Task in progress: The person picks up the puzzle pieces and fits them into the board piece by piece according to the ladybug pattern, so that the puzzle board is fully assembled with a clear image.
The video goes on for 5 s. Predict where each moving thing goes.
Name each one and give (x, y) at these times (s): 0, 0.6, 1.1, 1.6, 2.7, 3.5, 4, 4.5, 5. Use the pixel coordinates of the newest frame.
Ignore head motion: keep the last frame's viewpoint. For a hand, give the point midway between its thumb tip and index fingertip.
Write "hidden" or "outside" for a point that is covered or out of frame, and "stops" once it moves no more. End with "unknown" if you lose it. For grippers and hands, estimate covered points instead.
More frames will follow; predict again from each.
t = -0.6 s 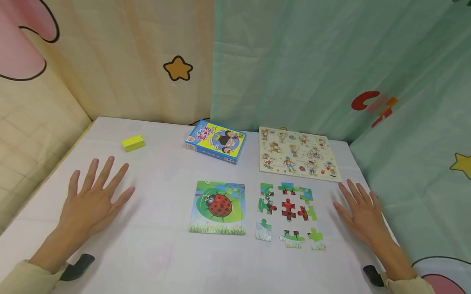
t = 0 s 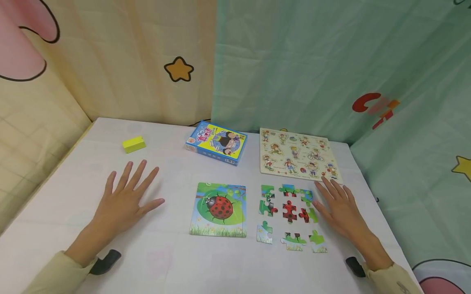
green corner puzzle piece with ladybug eye: (267, 191) (267, 191) (267, 191) (267, 191) (267, 191) (263, 191) (246, 192) (227, 194) (212, 194)
left hand: (157, 185) (188, 195) (197, 209) (197, 210) unknown
right hand: (315, 194) (294, 190) (278, 191) (266, 194) (264, 195) (258, 195) (241, 196) (222, 198) (209, 199)

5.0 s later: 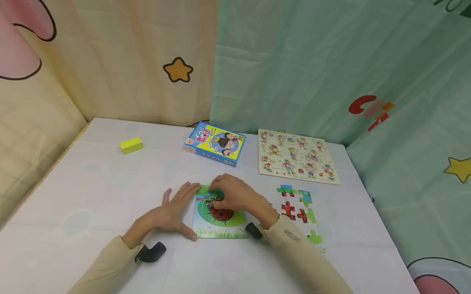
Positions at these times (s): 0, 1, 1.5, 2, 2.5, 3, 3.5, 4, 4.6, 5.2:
right hand: (208, 200) (203, 202) (202, 202) (207, 201) (214, 200) (249, 190) (278, 187) (286, 191) stops

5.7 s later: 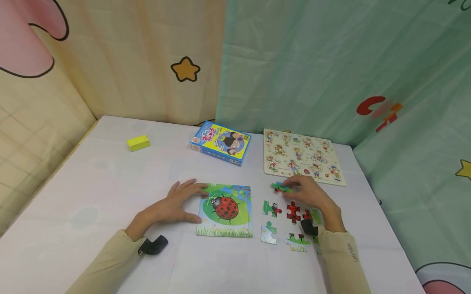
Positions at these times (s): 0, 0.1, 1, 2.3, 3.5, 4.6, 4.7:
blue, green and red edge puzzle piece: (280, 188) (277, 188) (253, 189) (230, 192) stops
right hand: (281, 192) (279, 193) (255, 192) (226, 198) (225, 198) (250, 195) (254, 197)

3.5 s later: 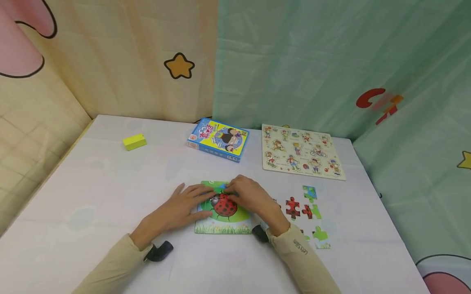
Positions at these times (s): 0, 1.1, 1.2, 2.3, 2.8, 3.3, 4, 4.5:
blue and green corner puzzle piece: (310, 192) (310, 192) (310, 192) (310, 192) (310, 192) (310, 193) (309, 191) (298, 189)
right hand: (224, 196) (248, 193) (252, 194) (309, 194) (310, 196) (310, 196) (309, 193) (299, 191)

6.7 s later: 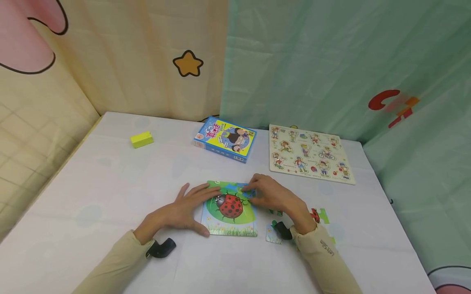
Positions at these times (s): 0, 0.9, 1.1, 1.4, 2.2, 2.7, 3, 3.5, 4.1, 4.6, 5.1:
green puzzle piece with red tab: (276, 212) (276, 212) (276, 212) (276, 212) (276, 212) (276, 212) (276, 212) (276, 212) (277, 206) (275, 205) (270, 204)
right hand: (244, 198) (244, 198) (244, 198) (243, 198) (245, 195) (246, 193) (252, 194) (270, 207) (274, 210) (273, 208) (269, 206)

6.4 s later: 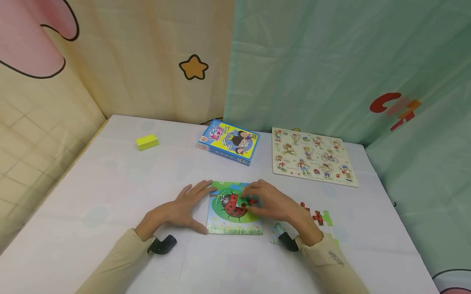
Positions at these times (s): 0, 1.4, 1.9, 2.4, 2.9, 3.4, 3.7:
green puzzle piece with red tab: (247, 203) (220, 205) stops
right hand: (243, 206) (217, 208) (217, 209) stops

